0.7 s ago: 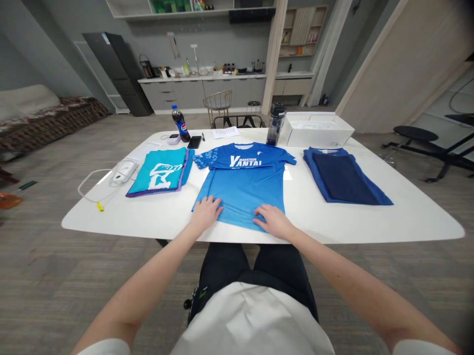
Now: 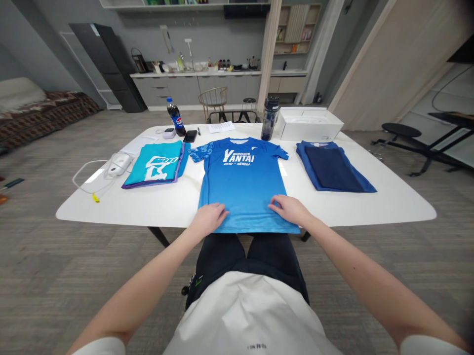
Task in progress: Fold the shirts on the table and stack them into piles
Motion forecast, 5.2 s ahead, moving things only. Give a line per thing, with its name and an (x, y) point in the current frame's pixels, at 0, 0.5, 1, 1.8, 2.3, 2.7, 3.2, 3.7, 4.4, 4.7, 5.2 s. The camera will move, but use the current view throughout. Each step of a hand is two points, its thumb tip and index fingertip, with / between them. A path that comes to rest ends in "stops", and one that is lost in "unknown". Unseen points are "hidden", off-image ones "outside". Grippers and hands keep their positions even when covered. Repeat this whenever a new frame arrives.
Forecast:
blue Yantai Marathon T-shirt: (243, 183) (242, 182) (242, 184) (243, 192) (244, 189) (247, 189) (241, 183) (238, 178) (235, 190) stops
left hand: (227, 213)/(221, 213) (200, 209)/(198, 207) (225, 203)/(226, 195) (245, 166)/(242, 159) (238, 156)/(235, 152) (256, 155)/(254, 154) (278, 155)/(278, 154) (249, 142)/(250, 144) (232, 146)/(230, 142) (230, 141)/(229, 143) (227, 142)/(225, 139)
right hand: (270, 206)/(273, 207) (271, 202)/(277, 206) (263, 188)/(267, 187) (278, 148)/(282, 149) (280, 146)/(283, 148) (277, 148)/(280, 150) (277, 145)/(285, 145) (250, 120)/(250, 122) (258, 144)/(255, 142) (256, 138)/(257, 142) (251, 134)/(252, 135)

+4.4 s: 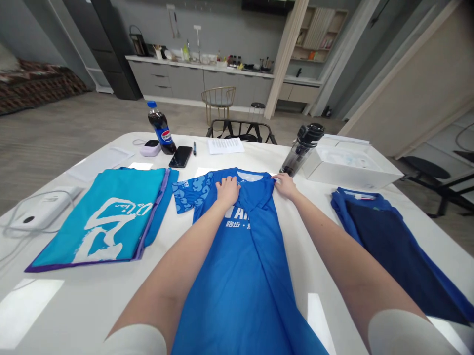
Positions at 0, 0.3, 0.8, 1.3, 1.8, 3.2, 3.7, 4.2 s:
blue Yantai Marathon T-shirt: (237, 258) (238, 257) (235, 258) (238, 264) (237, 267) (240, 299) (238, 322) (239, 336)
left hand: (239, 185)/(237, 178) (238, 179)/(236, 180) (232, 179)/(231, 173) (231, 190)/(240, 180) (254, 212)/(249, 197) (253, 269)/(260, 265) (259, 297)/(265, 295) outside
right hand: (276, 183)/(271, 178) (274, 174)/(274, 178) (269, 170)/(269, 169) (252, 190)/(257, 181) (254, 189)/(257, 181) (271, 302)/(280, 292) outside outside

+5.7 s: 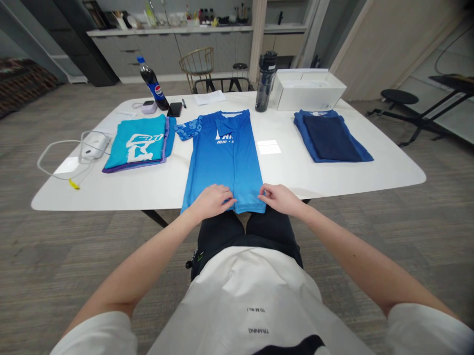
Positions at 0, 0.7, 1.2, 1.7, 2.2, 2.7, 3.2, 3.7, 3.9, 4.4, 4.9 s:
blue Yantai Marathon T-shirt: (224, 161) (223, 166) (228, 178) (225, 167) (229, 162) (234, 171) (235, 174) (234, 176) (232, 172) (232, 171) (232, 157)
left hand: (236, 201)/(229, 203) (211, 159)/(213, 156) (185, 126)/(186, 123) (191, 120)/(190, 124) (223, 94)/(223, 98) (231, 127)/(228, 122) (233, 132)/(234, 128) (230, 137)/(231, 132) (228, 149)/(227, 144) (217, 180)/(211, 179) (220, 181)/(220, 180)
right hand: (259, 198)/(261, 197) (232, 151)/(232, 150) (218, 125)/(216, 126) (205, 119)/(199, 116) (223, 105)/(220, 103) (238, 123)/(242, 124) (244, 117)/(245, 113) (236, 138)/(234, 132) (234, 148)/(231, 142) (226, 163)/(223, 163) (225, 169)/(220, 168)

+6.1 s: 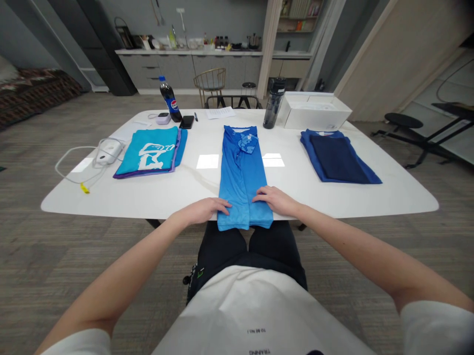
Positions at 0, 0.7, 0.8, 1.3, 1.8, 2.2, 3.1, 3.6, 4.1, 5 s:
blue Yantai Marathon T-shirt: (242, 177) (245, 158) (245, 157) (245, 155) (245, 137) (243, 124) (243, 130) (244, 134) (248, 147) (249, 162)
left hand: (216, 214)/(232, 218) (228, 177)/(229, 178) (228, 168)/(229, 168) (232, 163)/(229, 165) (231, 138)/(229, 140) (231, 111)/(230, 110) (238, 146)/(236, 140) (235, 164)/(236, 157) (228, 179)/(230, 182) (237, 143)/(234, 138)
right hand: (264, 200)/(252, 203) (266, 177)/(264, 178) (265, 169)/(263, 169) (257, 167)/(261, 165) (258, 141)/(262, 143) (255, 113)/(258, 113) (244, 149)/(244, 142) (254, 161)/(251, 160) (267, 179)/(262, 181) (259, 146)/(265, 147)

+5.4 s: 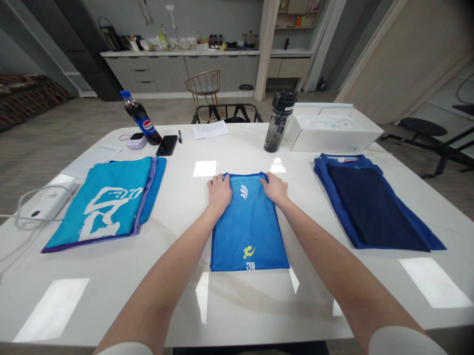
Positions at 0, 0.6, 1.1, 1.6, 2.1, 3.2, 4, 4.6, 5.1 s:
blue Yantai Marathon T-shirt: (247, 222) (261, 232) outside (419, 243) (369, 215) (384, 211) stops
turquoise shirt with white print: (104, 201) (104, 201) (104, 201) (104, 201) (104, 201) (104, 201) (98, 203) (215, 205) (251, 210)
left hand: (226, 182)/(228, 175) (241, 188)/(251, 178) outside (388, 190)/(397, 184) (347, 179)/(347, 167) (178, 212)/(182, 204) (103, 186)/(110, 186) (267, 241)/(267, 242) (247, 187)/(239, 176)
right hand: (262, 179)/(264, 178) (298, 192)/(295, 185) outside outside (372, 176)/(379, 167) (202, 211)/(201, 213) (163, 210)/(163, 212) (253, 186)/(252, 187) (260, 219)/(256, 207)

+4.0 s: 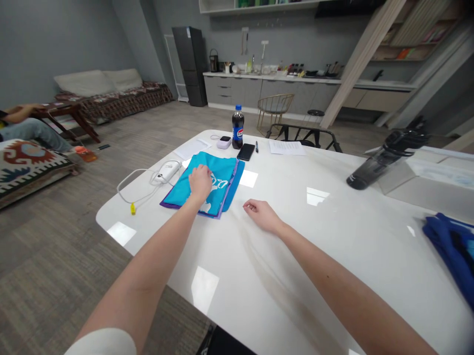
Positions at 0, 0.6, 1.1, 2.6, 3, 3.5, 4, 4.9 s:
turquoise shirt with white print: (202, 183) (308, 225) (331, 246) (338, 271) (333, 263) (345, 262) (307, 242) (310, 255)
left hand: (210, 172)/(211, 173) (371, 293)/(368, 295) (327, 218)/(316, 202) (346, 272)/(341, 275) (353, 278)/(341, 266) (375, 259)/(373, 260) (280, 232)/(281, 219) (268, 289)/(278, 301)
right hand: (246, 208)/(244, 209) (348, 221)/(343, 221) (347, 260)/(340, 245) (361, 266)/(358, 270) (346, 214)/(346, 220) (363, 188)/(361, 189) (310, 191)/(306, 188) (323, 311)/(312, 288)

